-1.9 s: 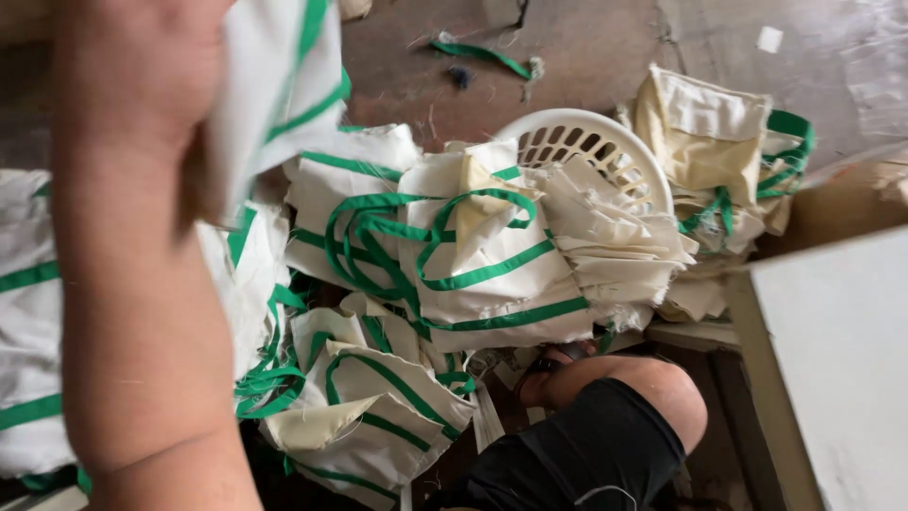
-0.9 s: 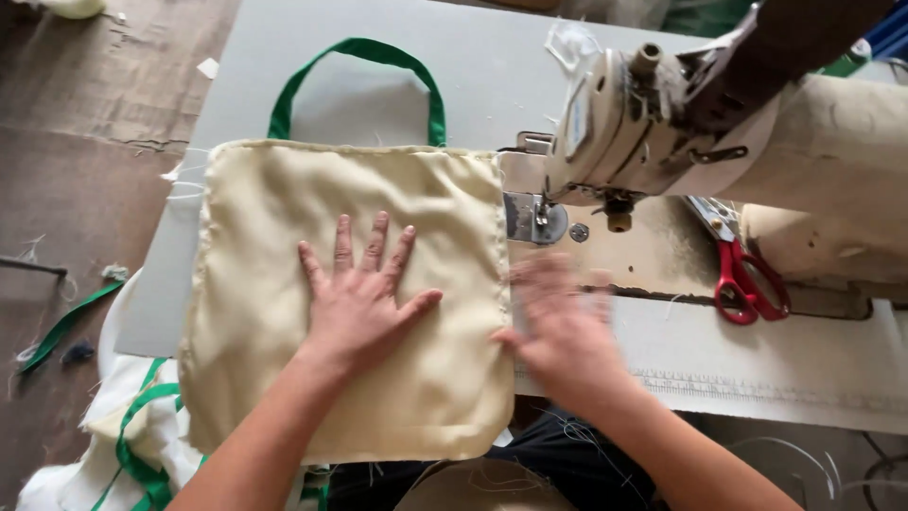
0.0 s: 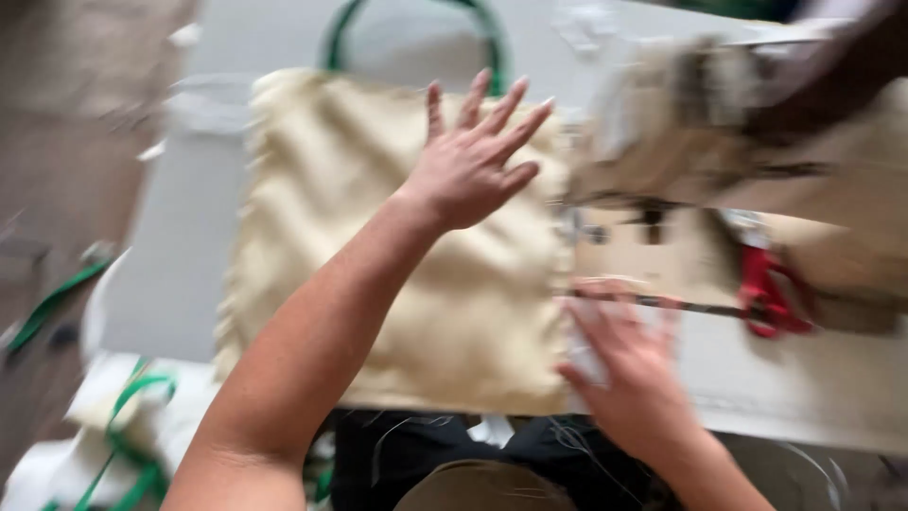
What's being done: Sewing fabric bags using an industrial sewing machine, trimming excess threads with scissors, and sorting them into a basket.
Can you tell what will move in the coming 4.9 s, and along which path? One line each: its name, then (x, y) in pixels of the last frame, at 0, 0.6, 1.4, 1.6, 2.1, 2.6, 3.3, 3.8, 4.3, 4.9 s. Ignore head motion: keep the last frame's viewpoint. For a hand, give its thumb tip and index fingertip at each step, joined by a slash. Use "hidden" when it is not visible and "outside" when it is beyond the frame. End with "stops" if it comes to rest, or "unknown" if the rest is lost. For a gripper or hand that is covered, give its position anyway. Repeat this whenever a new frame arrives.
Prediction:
white bag panel with green straps: (135, 419) (135, 419) (146, 422) outside (184, 440) (99, 502) (152, 453) (173, 436) stops
white hemmed fabric strip: hidden hidden hidden hidden hidden hidden hidden (215, 299) outside (421, 345)
left hand: (530, 165)/(540, 105) (197, 378)/(188, 372) (77, 457)/(76, 435) outside (290, 474)/(299, 476) (123, 505)/(124, 460) (107, 435)/(50, 442) (223, 307)/(226, 312) outside (322, 282)/(312, 288)
right hand: (562, 367)/(567, 303) (413, 393)/(391, 357) unknown

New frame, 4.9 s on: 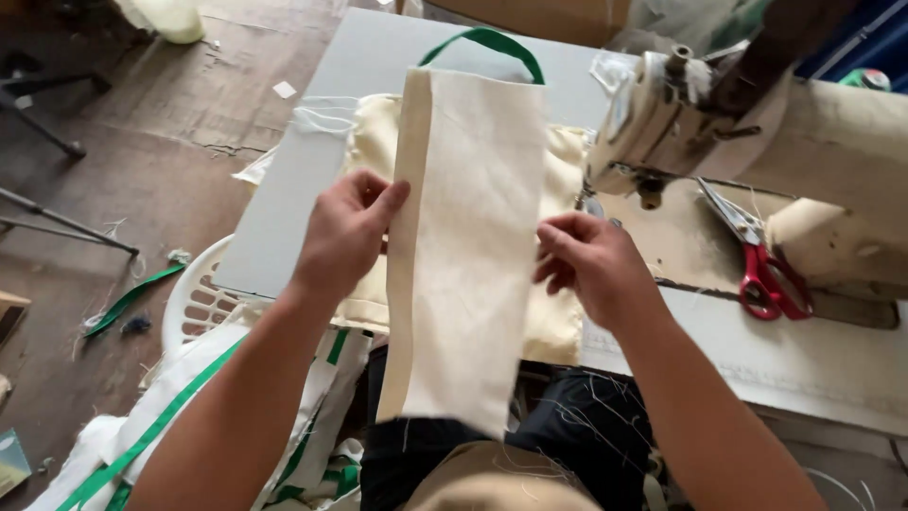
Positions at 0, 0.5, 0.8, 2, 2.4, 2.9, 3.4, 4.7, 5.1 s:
white hemmed fabric strip: (465, 248) (457, 264) (460, 253) (491, 283) (497, 280) (493, 284) (442, 243) (440, 264) (440, 264)
left hand: (408, 186)/(397, 200) (421, 217)/(420, 183) (406, 260)/(435, 219) (509, 259)/(515, 225) (542, 289)/(537, 237) (450, 241)/(440, 222) (390, 194)/(377, 201) (403, 217)/(383, 211) (556, 247)/(553, 235)
right hand: (539, 232)/(535, 232) (489, 297)/(502, 279) (464, 284)/(463, 266) (587, 274)/(586, 264) (619, 241)/(618, 245) (631, 300)/(638, 272) (619, 312)/(617, 284) (597, 336)/(576, 331) (592, 334)/(575, 312)

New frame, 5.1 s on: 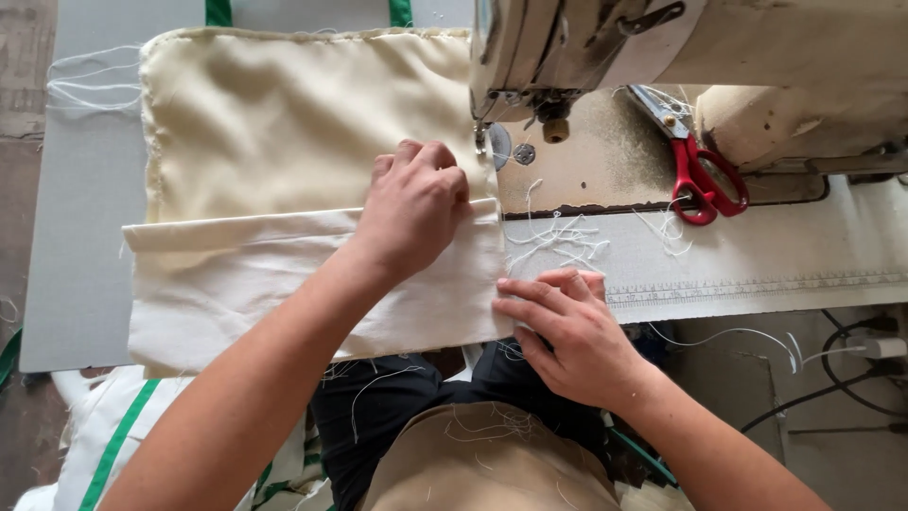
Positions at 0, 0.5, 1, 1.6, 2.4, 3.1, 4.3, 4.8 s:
cream-lined bag panel with green handle: (315, 192) (315, 192) (299, 172) (303, 144) (308, 136) (311, 120) (287, 10) (278, 17)
white hemmed fabric strip: (315, 287) (315, 280) (302, 256) (305, 224) (301, 213) (310, 202) (287, 82) (293, 80)
left hand: (461, 214)/(454, 201) (469, 211)/(467, 163) (455, 186)/(456, 124) (455, 167)/(451, 100) (482, 230)/(482, 167) (478, 254)/(466, 243) (459, 118)/(462, 51) (436, 99)/(428, 20)
right hand: (516, 328)/(492, 307) (492, 305)/(489, 297) (474, 286)/(472, 201) (477, 256)/(472, 170) (800, 179)/(820, 160) (509, 271)/(492, 254) unknown

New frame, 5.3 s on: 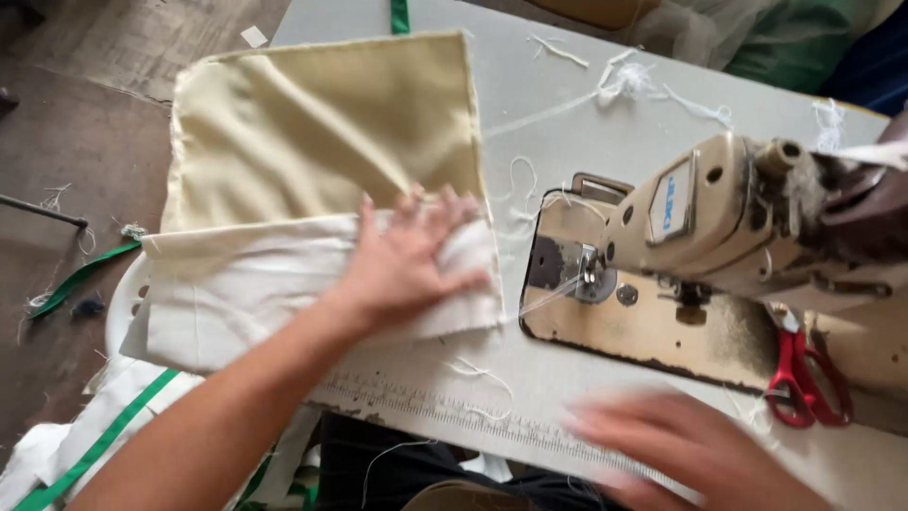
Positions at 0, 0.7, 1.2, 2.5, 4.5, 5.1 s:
cream-lined bag panel with green handle: (326, 206) (338, 119) (313, 154) (278, 249) (317, 262) (347, 359)
white hemmed fabric strip: (324, 287) (338, 199) (315, 242) (307, 315) (371, 189) (375, 287)
red-handled scissors: (797, 358) (797, 358) (797, 358) (793, 355) hidden (833, 397)
left hand: (477, 260)/(465, 178) (389, 54)/(367, 6) (353, 53)/(315, 16) (424, 245)/(409, 177) (369, 246)/(343, 173) (314, 260)/(269, 206)
right hand: (551, 439)/(517, 370) (397, 105)/(426, 70) (393, 205)/(419, 143) (799, 401)/(823, 370) unknown

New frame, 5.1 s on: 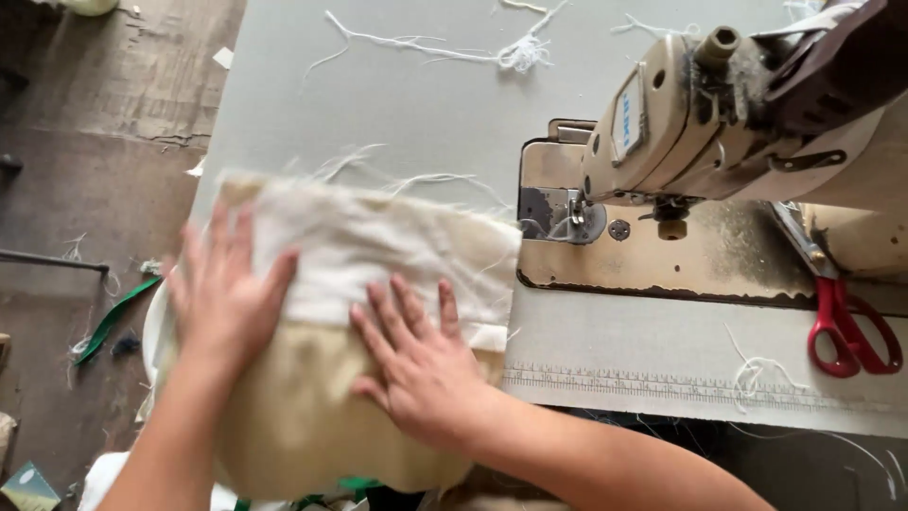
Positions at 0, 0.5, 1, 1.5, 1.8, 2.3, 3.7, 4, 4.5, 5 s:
cream-lined bag panel with green handle: (348, 334) (382, 386) (384, 375) (407, 350) (410, 328) (414, 330) (423, 327) (421, 332) (415, 328) (417, 324)
white hemmed fabric strip: (362, 263) (389, 314) (392, 311) (414, 285) (417, 264) (417, 268) (424, 267) (424, 271) (421, 263) (425, 258)
left hand: (299, 247)/(250, 206) (346, 318)/(301, 246) (351, 306)/(308, 236) (378, 286)/(330, 220) (382, 263)/(331, 203) (383, 270)/(340, 207) (389, 266)/(344, 204) (564, 289)/(563, 234) (566, 301)/(575, 242) (574, 315)/(576, 255)
right hand: (350, 387)/(354, 306) (571, 304)/(601, 244) (550, 333)/(549, 289) (549, 319)/(559, 254) (557, 309)/(564, 256) (561, 314)/(563, 266) (574, 300)/(567, 263) (578, 307)/(573, 267) outside (645, 337)/(641, 314)

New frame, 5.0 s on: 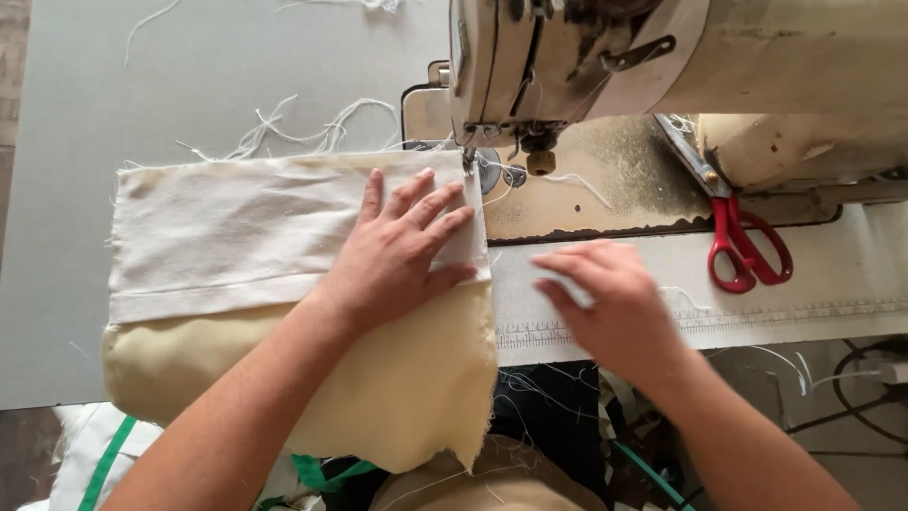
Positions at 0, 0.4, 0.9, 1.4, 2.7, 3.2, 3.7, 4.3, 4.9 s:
cream-lined bag panel with green handle: (301, 309) (300, 308) (301, 312) (298, 300) (284, 206) (290, 214) (199, 314) (199, 374) (193, 348)
white hemmed fabric strip: (298, 234) (296, 232) (298, 235) (296, 227) (275, 84) (276, 92) (172, 193) (170, 276) (173, 279)
red-handled scissors: (728, 210) (728, 210) (728, 210) (728, 210) (728, 210) (728, 210) (728, 210) (729, 217) (455, 360)
left hand: (475, 273)/(472, 208) (474, 276)/(463, 209) (405, 256)/(361, 166) (482, 311)/(473, 269) (474, 187)/(455, 103) (463, 188)/(438, 98) (378, 258)/(324, 162) (384, 303)/(327, 212) (384, 299)/(335, 205)
right hand: (546, 285)/(539, 261) (511, 293)/(473, 273) (524, 295)/(528, 251) (498, 295)/(481, 275) unknown

